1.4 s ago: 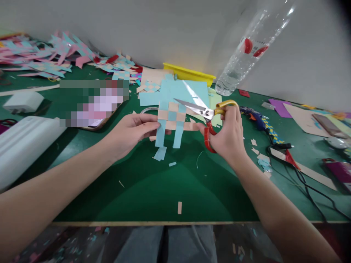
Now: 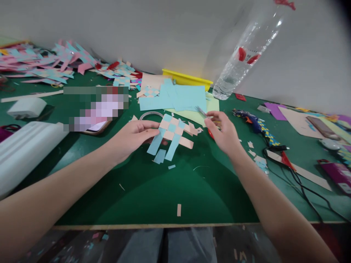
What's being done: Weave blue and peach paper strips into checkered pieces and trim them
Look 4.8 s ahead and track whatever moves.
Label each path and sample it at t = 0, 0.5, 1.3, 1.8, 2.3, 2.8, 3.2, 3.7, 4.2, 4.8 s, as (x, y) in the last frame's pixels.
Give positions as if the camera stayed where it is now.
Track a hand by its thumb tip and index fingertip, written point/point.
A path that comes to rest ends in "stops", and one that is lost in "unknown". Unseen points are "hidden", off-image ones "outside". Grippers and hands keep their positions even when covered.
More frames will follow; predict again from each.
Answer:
red and yellow scissors: (210, 119) (216, 124) stops
blue and peach woven paper piece: (172, 129) (176, 139) (165, 152) (165, 152) (160, 160) (159, 159) (161, 156) (159, 153) (160, 148) (168, 136)
left hand: (161, 131)/(167, 128) (167, 135)/(174, 132) (170, 141)/(170, 140) (169, 139)/(171, 139) (174, 153)/(172, 151) (173, 151)/(172, 150) (172, 147)/(170, 146) (168, 144)/(168, 142) (167, 137)/(166, 135) (165, 132)/(165, 132)
right hand: (207, 120)/(207, 115) (187, 139)/(189, 137) (180, 146)/(179, 150) (181, 146)/(180, 151) (175, 153)/(177, 157) (176, 152)/(177, 158) (177, 151)/(178, 155) (182, 145)/(183, 151) (179, 151)/(180, 157) (184, 142)/(184, 137)

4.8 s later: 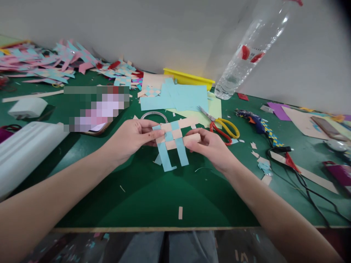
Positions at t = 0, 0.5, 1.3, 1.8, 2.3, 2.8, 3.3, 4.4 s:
blue and peach woven paper piece: (169, 137) (188, 123) (194, 120) (194, 126) (181, 140) (175, 148) (177, 149) (173, 154)
blue paper scrap: (158, 159) (158, 159) (157, 154) (156, 149) hidden hidden hidden (131, 137)
left hand: (166, 132)/(166, 133) (168, 138)/(167, 129) (164, 147)/(165, 148) (166, 151)/(164, 147) (151, 139)/(152, 140) (153, 136)/(155, 138) (165, 148)/(171, 142) (170, 165)/(180, 144)
right hand: (185, 143)/(186, 137) (198, 131)/(197, 128) (204, 126)/(203, 124) (201, 132)/(201, 135) (190, 145)/(186, 145) (175, 179)/(174, 156) (188, 146)/(185, 145) (181, 169)/(183, 158)

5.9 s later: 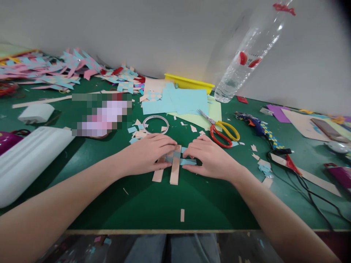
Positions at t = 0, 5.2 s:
left hand: (170, 163)/(178, 152) (156, 136)/(158, 132)
right hand: (186, 166)/(186, 161) (204, 188)/(189, 201)

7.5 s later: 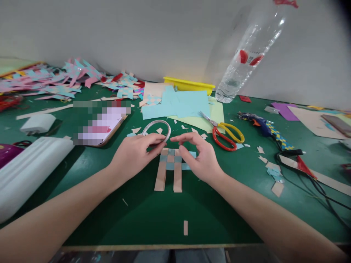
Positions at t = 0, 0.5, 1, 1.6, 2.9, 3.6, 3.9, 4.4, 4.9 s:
blue and peach woven paper piece: (171, 160) (171, 160) (171, 160) (171, 160) (168, 161) (172, 156) (176, 151) stops
thin white tape roll: (157, 133) (155, 133) (159, 135) (160, 138) (142, 120) (143, 128) stops
left hand: (165, 145)/(166, 139) (166, 144)/(166, 138) (168, 149)/(168, 144) (168, 149)/(172, 145) (149, 130)/(152, 123) (162, 149)/(165, 148) (162, 154)/(169, 151) (167, 163)/(170, 157) (171, 174)/(178, 162)
right hand: (181, 149)/(175, 141) (179, 151)/(175, 141) (175, 154)/(173, 145) (177, 150)/(174, 151) (177, 152)/(173, 138) (174, 165)/(171, 132) (179, 159)/(176, 127) stops

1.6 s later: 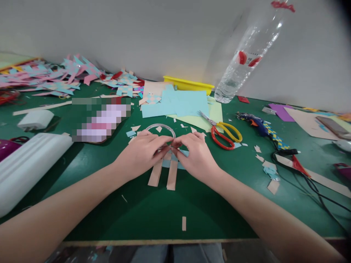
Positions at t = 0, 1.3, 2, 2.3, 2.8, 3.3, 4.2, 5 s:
blue and peach woven paper piece: (167, 159) (167, 158) (172, 154) (175, 149) stops
thin white tape roll: (160, 136) (142, 118) (143, 126) stops
left hand: (168, 147)/(171, 143) (149, 128)/(152, 120) (161, 147)/(165, 146) (162, 152)/(168, 149) (166, 161)/(169, 155) (170, 171)/(177, 160) (164, 153)/(175, 143) (171, 152)/(172, 151)
right hand: (176, 148)/(173, 149) (176, 150)/(173, 136) (174, 162)/(171, 130) (178, 157)/(176, 125) (179, 157)/(175, 126) (179, 156)/(175, 127) (179, 157)/(174, 129) (182, 142)/(175, 135)

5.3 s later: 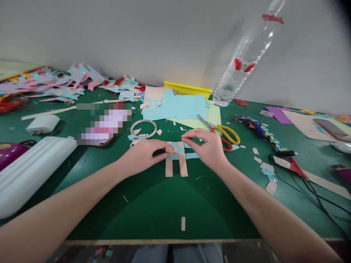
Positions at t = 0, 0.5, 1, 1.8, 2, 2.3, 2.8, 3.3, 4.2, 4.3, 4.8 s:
left hand: (169, 154)/(171, 155) (169, 154)/(170, 155) (169, 154)/(171, 152) (168, 152)/(169, 153) (167, 150)/(169, 151) (168, 149)/(173, 140) (168, 149)/(173, 141) (169, 149)/(172, 141) (168, 168)/(178, 143) (171, 169)/(178, 143) (173, 170)/(178, 142)
right hand: (186, 140)/(182, 139) (184, 142)/(181, 139) (185, 142)/(184, 144) (173, 155)/(175, 159) (171, 157)/(173, 163) (171, 156)/(172, 162) (171, 159)/(172, 164) (168, 171)/(173, 168) (172, 159)/(172, 166) stops

